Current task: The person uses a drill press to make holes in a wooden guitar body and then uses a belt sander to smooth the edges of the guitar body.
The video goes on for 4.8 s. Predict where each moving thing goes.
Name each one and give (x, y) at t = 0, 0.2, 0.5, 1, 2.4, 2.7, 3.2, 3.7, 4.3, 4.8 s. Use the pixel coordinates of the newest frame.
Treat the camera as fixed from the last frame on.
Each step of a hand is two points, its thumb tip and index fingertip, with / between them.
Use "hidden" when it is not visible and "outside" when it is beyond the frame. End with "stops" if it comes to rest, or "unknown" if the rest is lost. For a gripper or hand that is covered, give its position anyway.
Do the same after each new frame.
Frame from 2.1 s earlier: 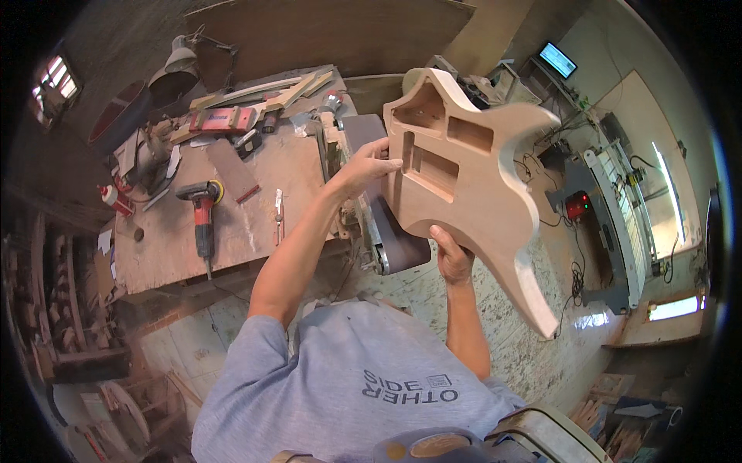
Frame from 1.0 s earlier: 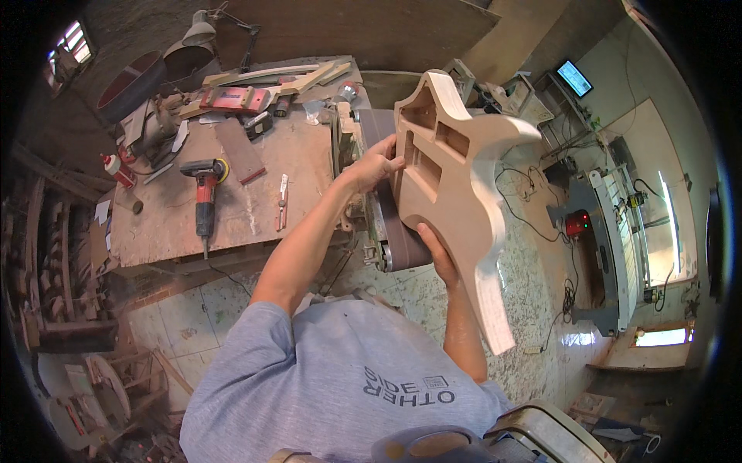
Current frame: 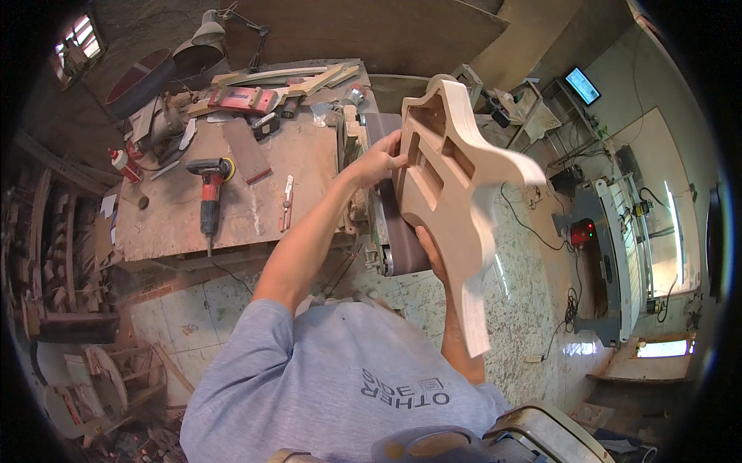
wooden guitar body: (450, 192) (444, 197) (454, 191) (511, 181) (519, 176) (525, 176) (514, 168) (511, 163) (516, 170) (514, 175)
left hand: (408, 162)/(417, 136) (410, 158)/(419, 133) (413, 166)/(418, 146) (453, 149)/(450, 161) (445, 156)/(450, 166) (444, 159)/(451, 168) (445, 167)/(445, 147) (444, 161)/(442, 136) (430, 127)/(441, 135) (417, 117)/(441, 135)
right hand: (420, 235)/(438, 207) (417, 237)/(435, 216) (430, 237)/(446, 211) (543, 189)/(522, 180) (526, 196)/(522, 173) (531, 199)/(527, 173) (533, 201)/(526, 185) (530, 209)/(528, 186) (539, 211)/(525, 192) (542, 213)/(526, 193)

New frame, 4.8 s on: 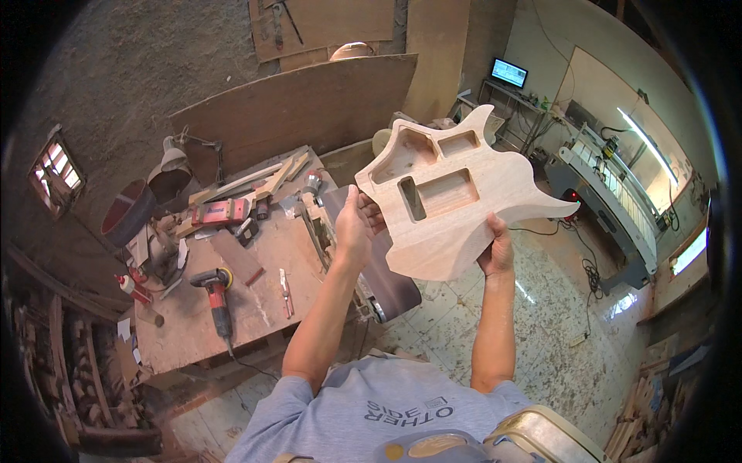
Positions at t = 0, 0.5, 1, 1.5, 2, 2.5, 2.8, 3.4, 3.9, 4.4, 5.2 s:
wooden guitar body: (452, 194) (414, 174) (386, 163) (375, 214) (364, 246) (357, 256) (339, 262) (324, 287) (357, 259) (394, 242) (370, 242)
left hand: (355, 186)/(381, 191) (329, 170)/(348, 166) (302, 189)/(314, 176) (279, 238)/(296, 208) (316, 282)/(308, 254) (317, 296)/(303, 268) (303, 308)/(290, 282) (291, 319)/(278, 324) (330, 283)/(288, 260) (364, 253)/(341, 220) (341, 257)/(314, 228)
right hand: (491, 213)/(474, 204) (500, 178)/(477, 174) (483, 168)/(457, 172) (449, 168)/(435, 166) (406, 183)/(412, 180) (386, 186)/(393, 183) (364, 190)/(373, 183) (335, 207)/(342, 198) (383, 188)/(391, 182) (441, 188)/(448, 186) (412, 183)/(420, 179)

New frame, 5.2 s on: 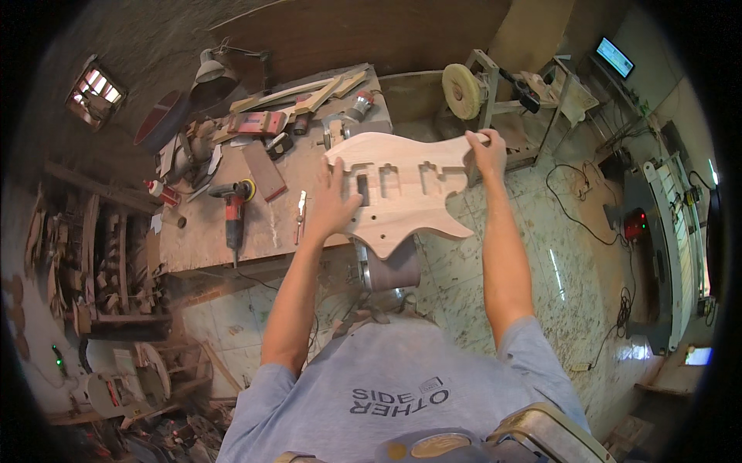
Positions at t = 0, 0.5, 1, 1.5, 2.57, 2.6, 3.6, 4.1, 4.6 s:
wooden guitar body: (398, 189) (338, 206) (326, 216) (426, 190) (312, 212) (308, 214) (397, 146) (334, 201) (278, 343)
left hand: (357, 199)/(336, 159) (300, 220)/(267, 184) (289, 235)/(255, 201) (384, 195)/(364, 150) (275, 229)/(245, 198) (273, 230)/(243, 199) (332, 178)/(278, 145) (283, 272)/(275, 270) (286, 381)/(285, 380)
right hand: (468, 134)/(480, 133) (404, 135)/(418, 128) (388, 141)/(402, 132) (503, 152)/(513, 152) (374, 138)/(389, 129) (372, 139)/(387, 130) (533, 85)/(547, 68) (489, 93)/(459, 58) (382, 190)/(327, 160)

